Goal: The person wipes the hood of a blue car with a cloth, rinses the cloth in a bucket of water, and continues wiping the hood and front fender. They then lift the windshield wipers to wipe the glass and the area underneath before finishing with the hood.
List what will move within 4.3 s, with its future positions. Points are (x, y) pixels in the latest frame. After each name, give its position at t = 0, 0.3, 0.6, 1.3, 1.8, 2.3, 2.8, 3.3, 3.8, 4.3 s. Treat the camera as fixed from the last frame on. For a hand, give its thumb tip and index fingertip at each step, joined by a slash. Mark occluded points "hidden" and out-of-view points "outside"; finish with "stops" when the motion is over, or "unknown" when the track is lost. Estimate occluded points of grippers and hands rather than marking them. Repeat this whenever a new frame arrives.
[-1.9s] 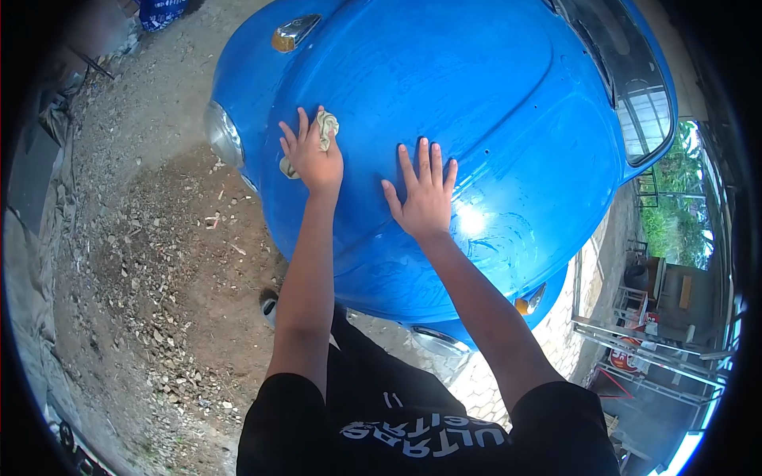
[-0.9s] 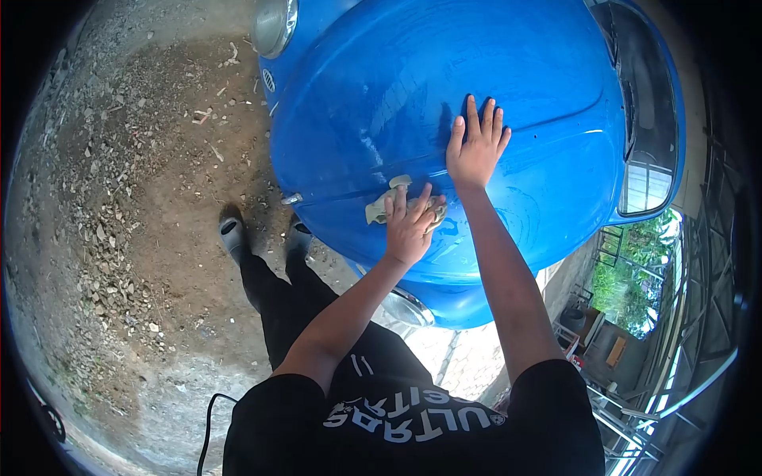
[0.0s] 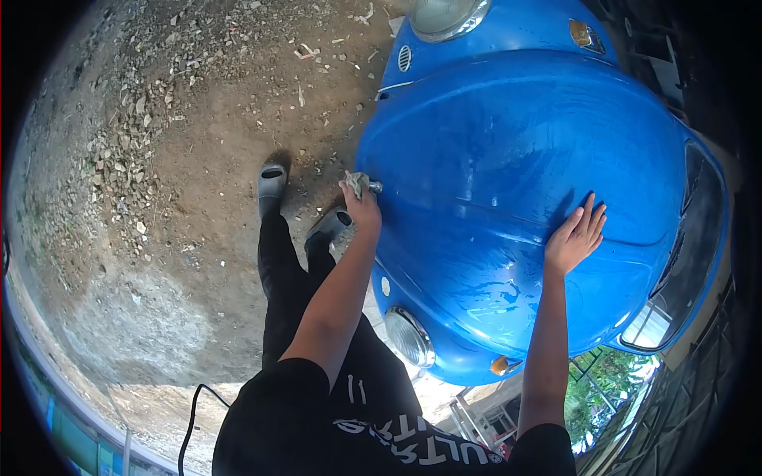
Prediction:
beige cloth: (358, 184) (352, 174) (367, 192) (471, 299) (507, 262) (528, 328) (419, 471) outside (356, 473) outside
left hand: (363, 183)/(351, 169) (353, 167)/(348, 164) (368, 172)/(374, 175) (513, 277)/(508, 280) (560, 221)/(502, 167) (344, 23)/(378, 83) (446, 392)/(431, 336) outside/(378, 455) outside/(373, 465) outside
right hand: (579, 210)/(593, 194) (578, 208)/(594, 194) (577, 207)/(595, 195) (494, 294)/(497, 264) (547, 261)/(514, 220) (587, 338)/(579, 283) (452, 473)/(459, 460) outside (366, 475)/(369, 464) outside/(381, 473)

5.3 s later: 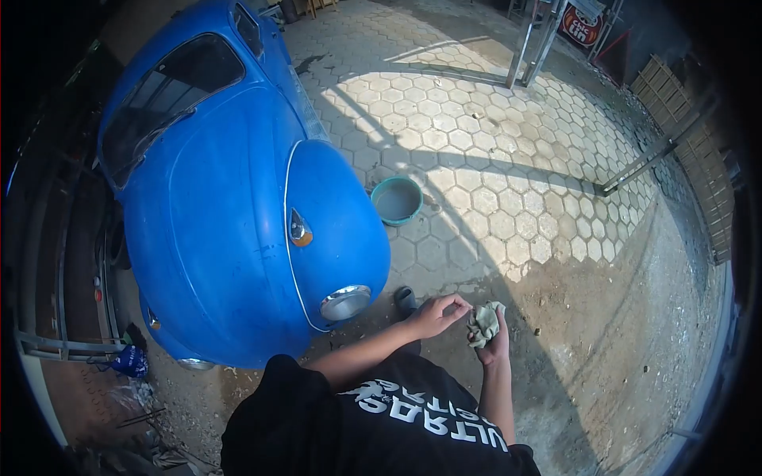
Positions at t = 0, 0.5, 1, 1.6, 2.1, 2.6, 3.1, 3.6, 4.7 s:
beige cloth: (483, 324) (481, 206) (422, 158) (396, 200) (400, 203) (394, 196) (396, 208) (395, 206) (362, 136)
left hand: (465, 310)/(466, 308) (446, 197)/(448, 201) (406, 173)/(407, 178) (412, 215)/(415, 220) (389, 195)/(389, 202) (386, 197)/(390, 197) (386, 208)/(395, 211) (387, 209)/(393, 209) (368, 128)/(366, 134)
right hand: (500, 308)/(483, 307) (481, 203)/(473, 199) (419, 152)/(416, 153) (396, 203)/(390, 200) (395, 199)/(393, 204) (385, 189)/(386, 194) (390, 202)/(394, 206) (385, 200)/(391, 205) (464, 65)/(457, 73)

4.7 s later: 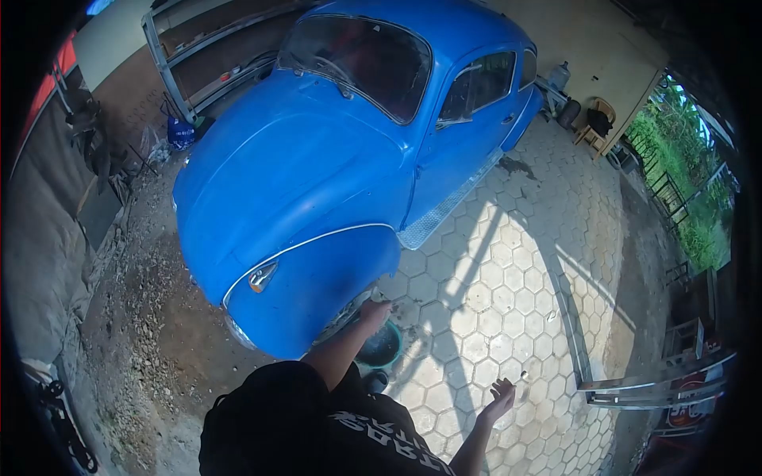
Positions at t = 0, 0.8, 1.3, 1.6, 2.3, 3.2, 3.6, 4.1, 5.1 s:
beige cloth: (379, 301) (388, 309) (431, 353) (497, 386) (534, 366) (405, 180) (376, 144) (349, 113) (391, 147)
left hand: (390, 303)/(385, 302) (389, 290)/(387, 285) (435, 345)/(438, 335) (490, 394)/(496, 368) (499, 333)/(496, 323) (376, 183)/(397, 180) (324, 178)/(327, 178) (327, 161)/(313, 156) (324, 166)/(313, 159)
right hand: (515, 386)/(505, 378) (499, 454)/(495, 441) (463, 364)/(442, 357) (519, 372)/(493, 363) (538, 352)/(538, 355) (397, 170)/(394, 174) (365, 153)/(368, 146) (345, 128)/(342, 121) (390, 166)/(381, 157)

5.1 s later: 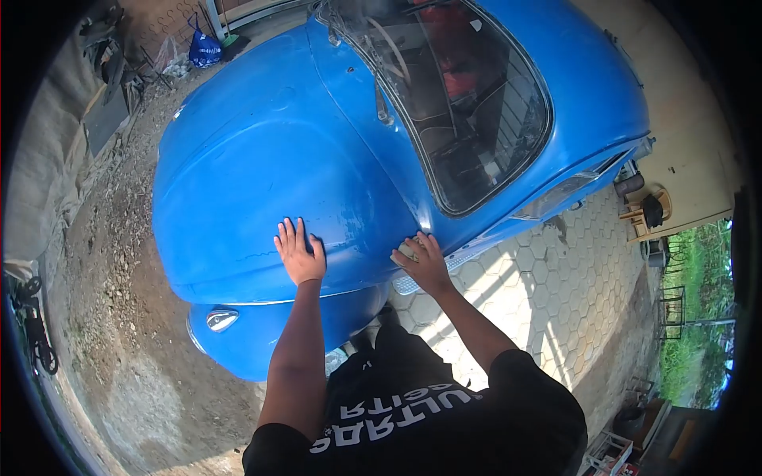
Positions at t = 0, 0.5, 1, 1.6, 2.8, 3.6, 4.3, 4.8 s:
beige cloth: (411, 249) (397, 169) (394, 135) (385, 158) stops
windshield wiper: (377, 76) (377, 76) (377, 76) (371, 65) (317, 170) (304, 120) (361, 57) (371, 46)
right hand: (400, 263)/(393, 250) (387, 176)/(395, 157) (387, 144)/(399, 124) (377, 91)/(389, 94) (371, 140)/(360, 137) (369, 126)/(363, 116) (376, 99)/(379, 89) (369, 88)/(376, 82)

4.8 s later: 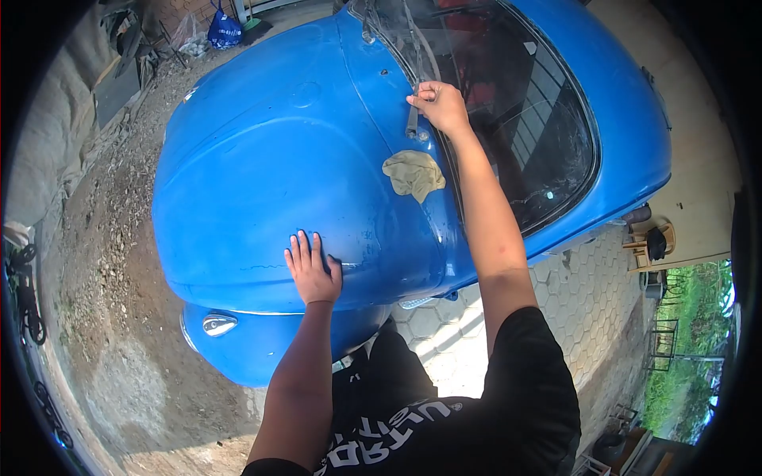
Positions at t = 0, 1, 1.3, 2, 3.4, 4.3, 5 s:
windshield wiper: (414, 50) (412, 54) (402, 62) (377, 52) (340, 105) (340, 134) (339, 123)
left hand: (328, 259)/(314, 234) (328, 259)/(314, 234) (332, 258)/(315, 234) (423, 140)/(406, 139) (408, 142)/(402, 150) (420, 138)/(411, 141) (415, 143)/(406, 134)
right hand: (409, 98)/(415, 92) (412, 101)/(420, 90) (411, 111)/(418, 100) (408, 113)/(409, 101) (411, 133)/(407, 127) (441, 130)/(430, 118) (426, 143)/(411, 125)

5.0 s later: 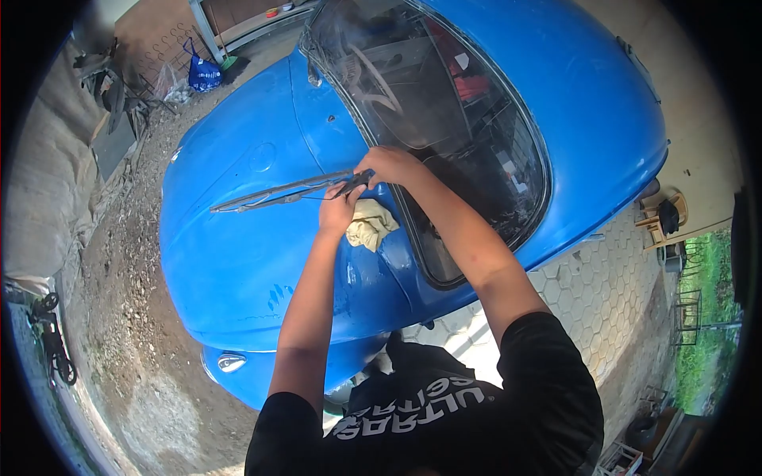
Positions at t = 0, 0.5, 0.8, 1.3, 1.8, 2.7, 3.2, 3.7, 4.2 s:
beige cloth: (370, 224) (370, 224) (370, 224) (370, 224) (370, 224) (359, 219) (368, 231) (379, 238) (375, 206)
windshield wiper: (286, 192) (289, 194) (288, 192) (293, 161) (401, 97) (409, 101) stops
left hand: (365, 191)/(357, 182) (352, 186)/(344, 184) (352, 186)/(347, 187) (357, 174)/(345, 180) (375, 161)/(361, 161) (316, 226)/(305, 218) (315, 262)/(297, 246) unknown
right hand: (374, 189)/(357, 174) (367, 191)/(362, 173) (367, 190)/(361, 171) (364, 187)/(363, 167) (364, 192)/(372, 172) (359, 240)/(354, 217) (367, 250)/(367, 232) (373, 258)/(367, 239) (367, 224)/(369, 205)

